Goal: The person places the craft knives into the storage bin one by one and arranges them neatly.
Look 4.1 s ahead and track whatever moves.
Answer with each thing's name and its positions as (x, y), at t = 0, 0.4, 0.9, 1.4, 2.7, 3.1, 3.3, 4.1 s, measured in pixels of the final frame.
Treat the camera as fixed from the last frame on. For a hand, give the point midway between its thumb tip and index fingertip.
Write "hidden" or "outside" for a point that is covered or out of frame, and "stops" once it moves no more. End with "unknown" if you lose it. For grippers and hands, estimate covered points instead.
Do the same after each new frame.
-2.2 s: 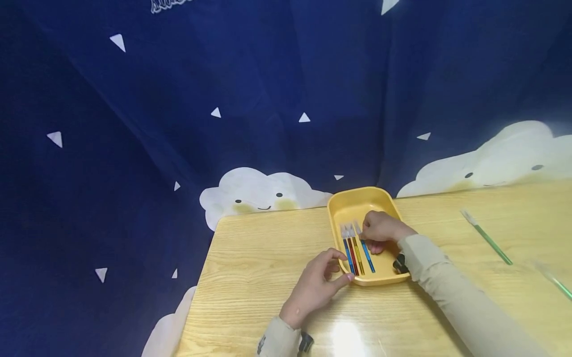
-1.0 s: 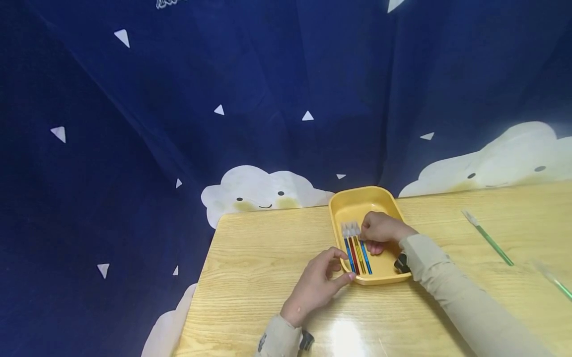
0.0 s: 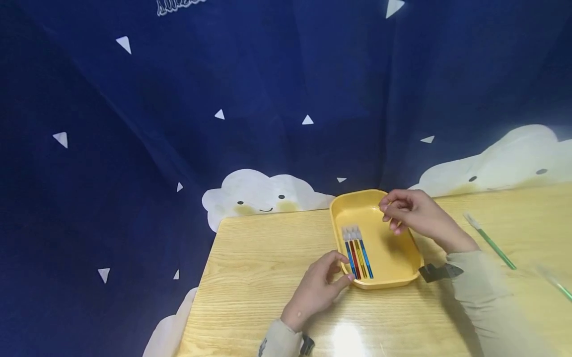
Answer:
green craft knife: (491, 242) (491, 242) (491, 242) (491, 242) (480, 245) (477, 245) (477, 246) (439, 223)
right hand: (383, 211) (414, 211) (457, 210) (480, 214) (479, 242) (476, 244) (474, 243) (439, 222)

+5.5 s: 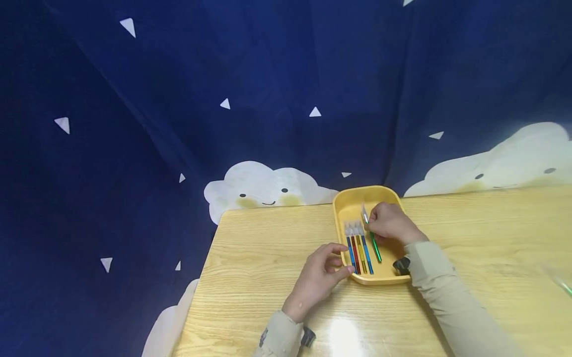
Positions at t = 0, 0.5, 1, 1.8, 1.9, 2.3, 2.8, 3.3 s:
green craft knife: (372, 234) (376, 245) (373, 246) (369, 247) stops
right hand: (375, 228) (379, 237) (377, 240) (374, 239) (374, 239) (374, 239) (372, 236) (365, 215)

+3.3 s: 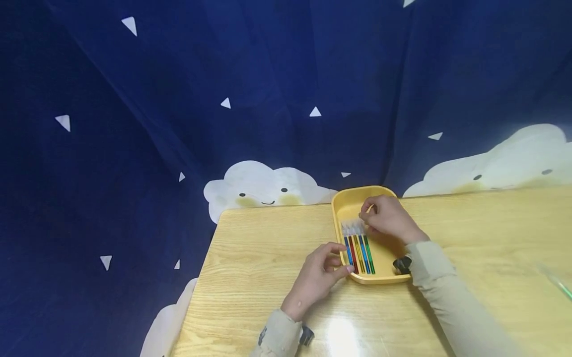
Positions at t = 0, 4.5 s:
green craft knife: (563, 288) (504, 254)
right hand: (364, 215) (499, 240)

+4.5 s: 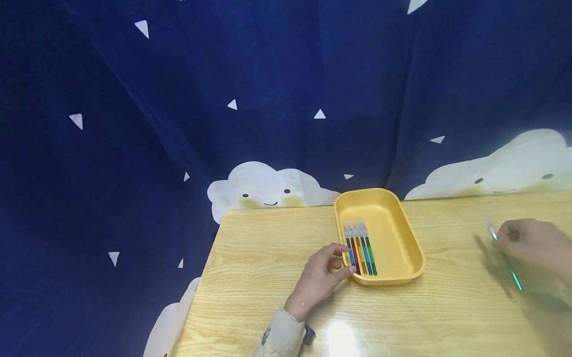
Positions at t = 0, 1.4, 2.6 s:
green craft knife: (505, 256) (381, 231) (378, 249)
right hand: (500, 242) (386, 224) (380, 239)

